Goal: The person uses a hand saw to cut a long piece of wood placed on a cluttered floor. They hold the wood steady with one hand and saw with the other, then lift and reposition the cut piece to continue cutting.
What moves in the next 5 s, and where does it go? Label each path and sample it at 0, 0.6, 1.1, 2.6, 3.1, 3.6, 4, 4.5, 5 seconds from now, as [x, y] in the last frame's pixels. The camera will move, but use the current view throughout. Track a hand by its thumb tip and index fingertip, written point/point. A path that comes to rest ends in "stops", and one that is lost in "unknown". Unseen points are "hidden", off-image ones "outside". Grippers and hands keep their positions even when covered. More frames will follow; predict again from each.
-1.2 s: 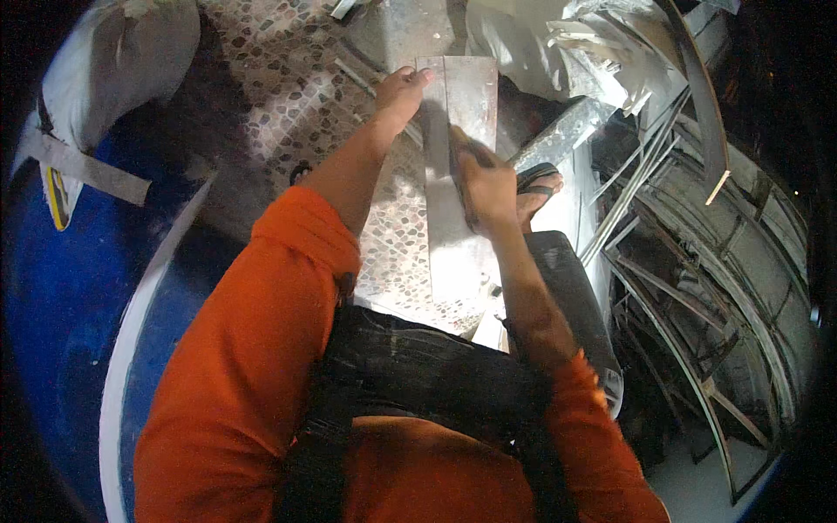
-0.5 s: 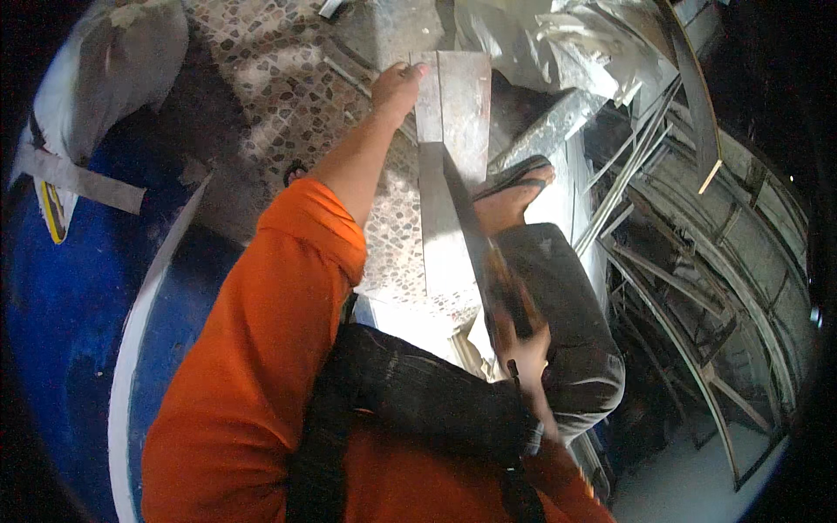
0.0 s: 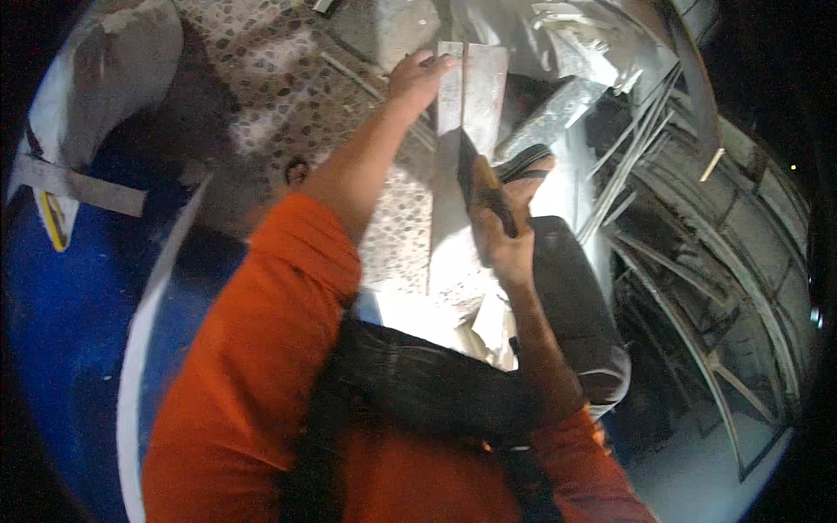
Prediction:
hand saw with yellow and black handle: [481, 180] [465, 154] [478, 187] [483, 265] [490, 289] [482, 287] [468, 267] [467, 288] [469, 282]
long pale wooden plank: [458, 160] [447, 136] [456, 141] [454, 130] [458, 137] [454, 144] [445, 138] [437, 145] [447, 147]
left hand: [450, 60]/[434, 59] [436, 101]/[427, 100] [456, 92]/[443, 95] [440, 85]/[428, 88] [434, 84]/[422, 84] [434, 84]/[420, 84] [424, 81]/[407, 80] [425, 80]/[419, 87] [428, 81]/[423, 89]
right hand: [477, 201]/[484, 185] [466, 179]/[474, 163] [496, 225]/[508, 210] [496, 319]/[506, 296] [504, 341]/[511, 311] [493, 332]/[505, 305] [473, 289]/[480, 272] [483, 323]/[489, 307] [474, 320]/[482, 296]

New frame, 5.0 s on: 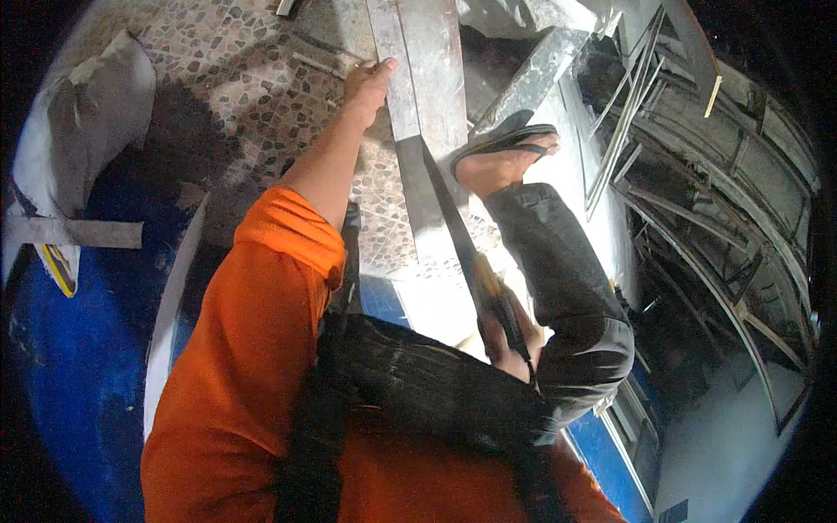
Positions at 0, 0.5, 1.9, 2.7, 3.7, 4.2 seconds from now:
hand saw with yellow and black handle: [472, 255] [438, 187] [483, 236] [457, 130] [450, 144] [444, 128]
long pale wooden plank: [426, 120] [418, 120] [432, 103] [450, 99] [440, 99] [425, 86]
left hand: [390, 57]/[388, 67] [396, 106]/[389, 106] [411, 87]/[400, 87] [418, 85]/[407, 87] [417, 82]/[410, 84] [416, 137]/[406, 122]
right hand: [484, 295]/[489, 267] [447, 222]/[460, 194] [504, 283]/[513, 256] [467, 181]/[470, 166] [454, 174]/[462, 155] [462, 143]/[462, 132]

